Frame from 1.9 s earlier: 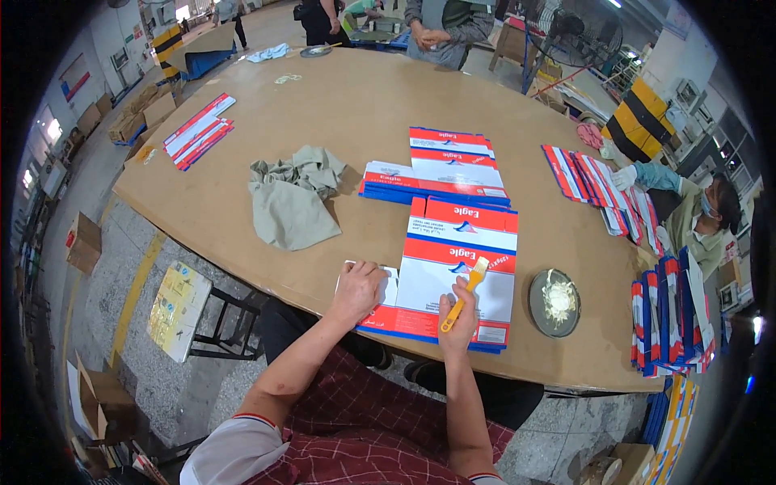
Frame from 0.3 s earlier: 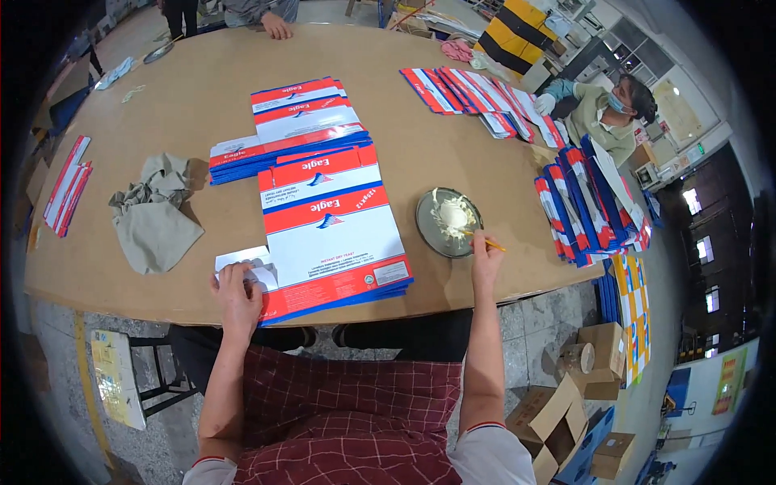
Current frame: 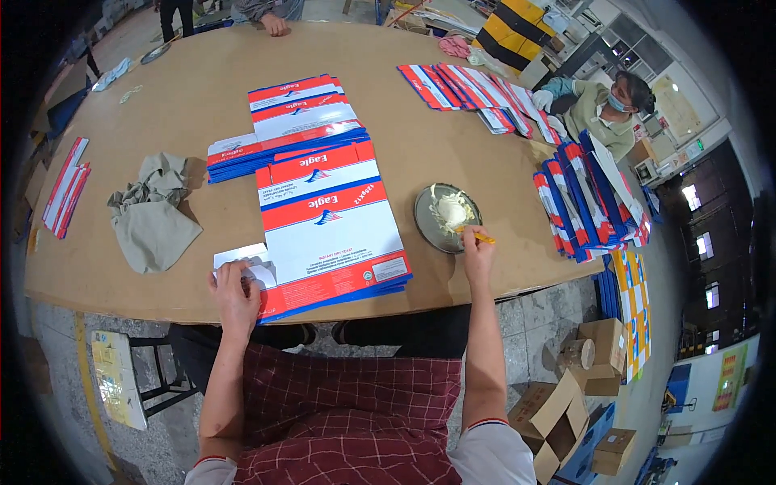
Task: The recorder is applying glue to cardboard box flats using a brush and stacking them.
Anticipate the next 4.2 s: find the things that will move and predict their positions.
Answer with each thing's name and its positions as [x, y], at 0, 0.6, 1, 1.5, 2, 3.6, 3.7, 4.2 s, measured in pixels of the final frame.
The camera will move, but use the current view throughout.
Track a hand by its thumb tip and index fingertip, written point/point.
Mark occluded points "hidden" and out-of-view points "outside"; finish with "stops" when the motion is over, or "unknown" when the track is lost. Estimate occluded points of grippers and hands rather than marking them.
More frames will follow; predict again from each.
yellow-handled glue brush: [475, 233] [484, 238] [333, 267] [305, 268] [304, 262] [315, 263] [320, 254] [314, 261]
left hand: [248, 284]/[245, 267] [247, 289]/[242, 272] [250, 291]/[249, 289] [248, 295]/[249, 295] [248, 294]/[249, 295] [250, 295]/[249, 297] [247, 294]/[246, 298] [247, 298]/[244, 306]
right hand: [468, 229]/[465, 232] [483, 234]/[482, 238] [345, 249]/[339, 263] [297, 257]/[300, 273] [292, 253]/[298, 270] [308, 251]/[310, 267] [315, 242]/[314, 258] [305, 253]/[301, 273]

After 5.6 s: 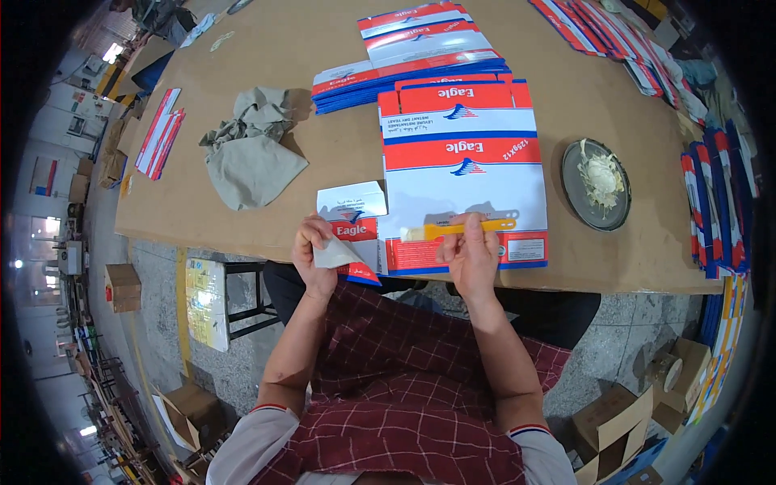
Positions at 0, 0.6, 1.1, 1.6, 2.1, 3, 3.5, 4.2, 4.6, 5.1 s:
yellow-handled glue brush: [458, 228] [452, 237] [458, 243] [481, 250] [434, 351] [445, 320] [453, 325] [507, 369] [358, 245] [323, 265]
red, white and blue Eagle box flat: [463, 177] [433, 196] [404, 199] [344, 232] [220, 311] [235, 310] [214, 339] [237, 323] [229, 336] [223, 350]
left hand: [333, 236]/[319, 247] [314, 265]/[329, 264] [390, 314]/[422, 317] [430, 366]/[449, 354] [350, 290]/[356, 263] [380, 291]/[382, 265] [339, 276]/[333, 267] [386, 287]/[360, 270] [357, 308]/[332, 282] [352, 334]/[296, 304]
right hand: [472, 221]/[451, 227] [438, 249]/[439, 239] [436, 251]/[440, 247] [442, 257]/[462, 249] [370, 381]/[417, 357] [404, 315]/[426, 320] [405, 322]/[434, 331] [511, 388]/[508, 351] [332, 239]/[356, 247] [296, 267]/[328, 260]

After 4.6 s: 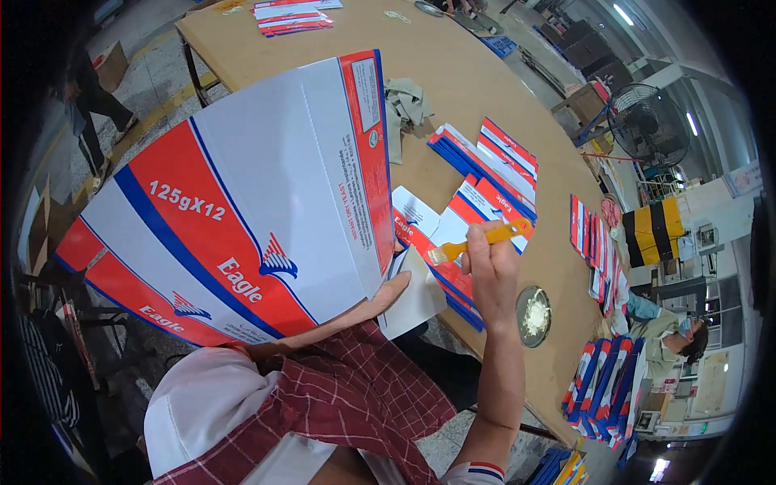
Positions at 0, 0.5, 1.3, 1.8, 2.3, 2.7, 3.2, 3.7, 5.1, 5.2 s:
yellow-handled glue brush: [480, 241] [447, 233] [442, 234] [443, 234] [439, 235] [447, 243] [442, 245] [460, 251] [475, 275] [464, 276]
red, white and blue Eagle box flat: [249, 206] [252, 211] [248, 214] [249, 219] [247, 220] [244, 219] [241, 218] [243, 214] [238, 198] [235, 196]
left hand: [398, 275]/[385, 246] [400, 287]/[385, 238] [383, 286]/[405, 265] [393, 280]/[395, 244] [371, 275]/[379, 258] [351, 279]/[354, 256] [380, 277]/[385, 246] [392, 290]/[386, 255] [389, 271]/[380, 249] [389, 269]/[379, 249]
right hand: [476, 228]/[469, 241] [438, 221]/[441, 234] [424, 232]/[433, 239] [428, 225]/[433, 234] [425, 226]/[431, 234] [433, 233]/[438, 241] [428, 241]/[434, 250] [440, 245]/[448, 254] [463, 263]/[459, 277] [449, 273]/[449, 284]

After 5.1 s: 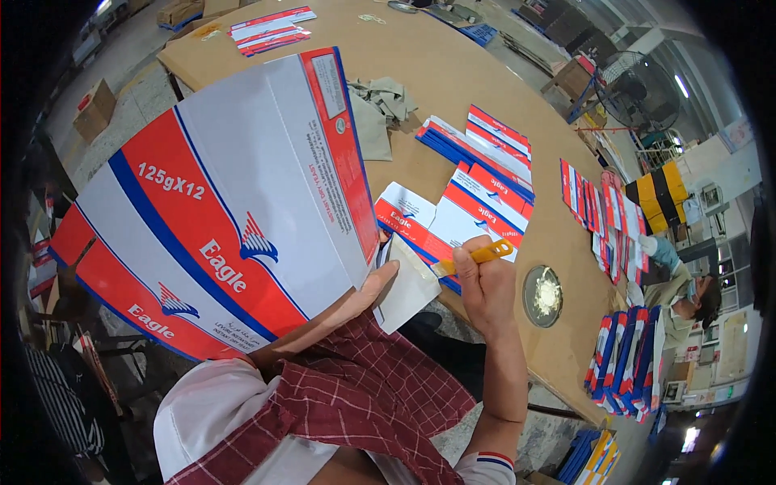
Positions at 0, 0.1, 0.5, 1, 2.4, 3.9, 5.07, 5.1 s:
yellow-handled glue brush: [473, 258] [462, 261] [463, 268] [581, 325] [468, 278] stops
red, white and blue Eagle box flat: [236, 212] [234, 211] [238, 199] [426, 144] [477, 231] stops
left hand: [391, 266]/[381, 246] [391, 265]/[380, 246] [400, 268]/[386, 241] [389, 284]/[410, 268] [381, 257]/[408, 221] [385, 245]/[402, 231] [413, 250]/[427, 221] [414, 249]/[428, 220]
right hand: [458, 247]/[458, 263] [446, 259]/[450, 271] [449, 264]/[454, 276] [568, 311]/[575, 298] [447, 288]/[461, 282] [447, 289]/[455, 286] [444, 278]/[459, 279] [445, 279]/[460, 279]

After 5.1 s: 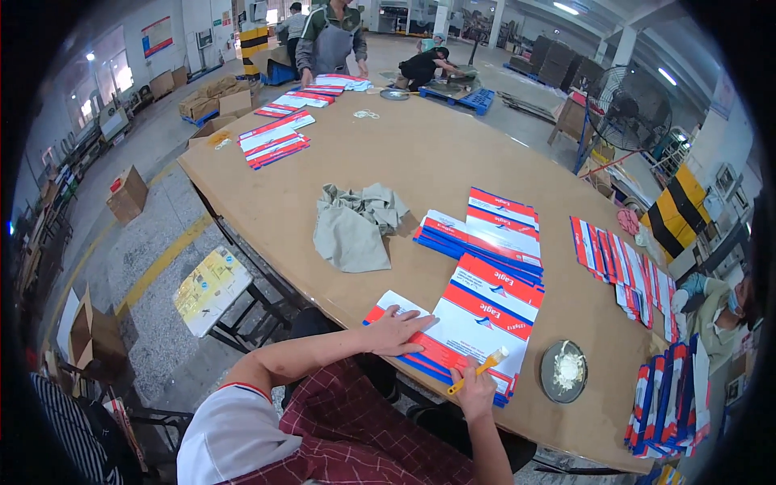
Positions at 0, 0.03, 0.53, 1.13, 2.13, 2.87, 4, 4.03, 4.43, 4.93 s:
yellow-handled glue brush: [477, 371] [476, 372] [473, 371] [477, 371] [474, 373] [473, 339] [435, 363] [432, 361] [427, 366] [437, 357]
red, white and blue Eagle box flat: [479, 325] [481, 325] [415, 297] stops
red, white and blue Eagle box flat: [498, 228] [498, 228] [498, 226] [480, 223] [473, 318] [471, 319] [478, 314] stops
left hand: [420, 348]/[432, 319] [421, 347]/[432, 317] [447, 251]/[458, 220] [435, 244]/[436, 237] [401, 330]/[411, 312] [387, 329]/[403, 315] [389, 339]/[385, 340] stops
right hand: [454, 371]/[467, 370] [454, 371]/[468, 370] [446, 371]/[460, 373] [455, 368]/[466, 372] [458, 367]/[464, 370] [496, 342]/[480, 332] [434, 358]/[432, 366] [432, 357]/[432, 366] [422, 360]/[425, 366] [438, 348]/[434, 360]

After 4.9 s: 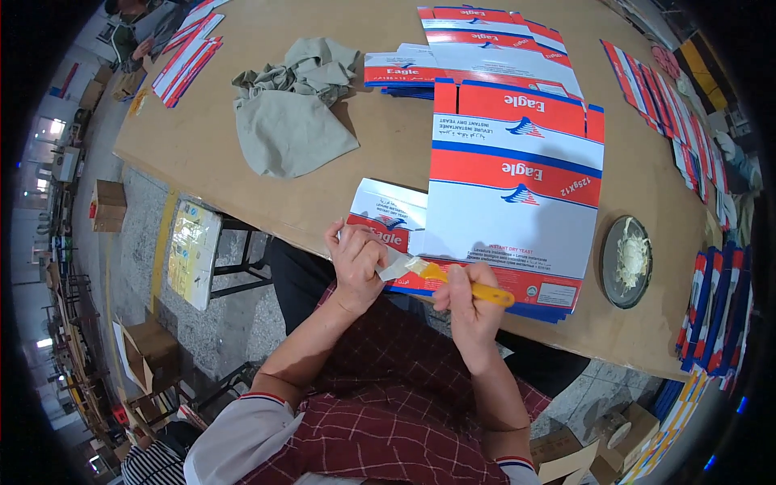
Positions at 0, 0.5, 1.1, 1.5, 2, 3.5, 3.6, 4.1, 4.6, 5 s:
yellow-handled glue brush: [458, 281] [479, 267] [468, 264] [467, 259] [470, 260] [509, 244] [510, 242] [510, 237] [509, 236] [516, 230]
red, white and blue Eagle box flat: [513, 200] [513, 199] [515, 202] [516, 200] [519, 203] [511, 216] [509, 212] [509, 216] [521, 226] [521, 226]
grey-green cloth rag: [295, 108] [295, 108] [295, 108] [295, 108] [295, 108] [295, 108] [295, 108] [295, 108] [285, 97] [362, 182]
left hand: [387, 253]/[379, 260] [384, 252]/[375, 260] [387, 255]/[376, 261] [389, 252]/[375, 260] [388, 252]/[375, 259] [379, 236]/[389, 221] [382, 254]/[396, 236] [411, 269]/[414, 246] [300, 132]/[286, 117] [408, 273]/[402, 257]
right hand: [457, 268]/[454, 285] [495, 253]/[482, 267] [488, 256]/[451, 279] [488, 248]/[462, 259] [488, 251]/[456, 266] [538, 243]/[517, 247] [540, 245]/[519, 246] [540, 240]/[518, 238] [538, 240]/[519, 235] [546, 240]/[529, 234]

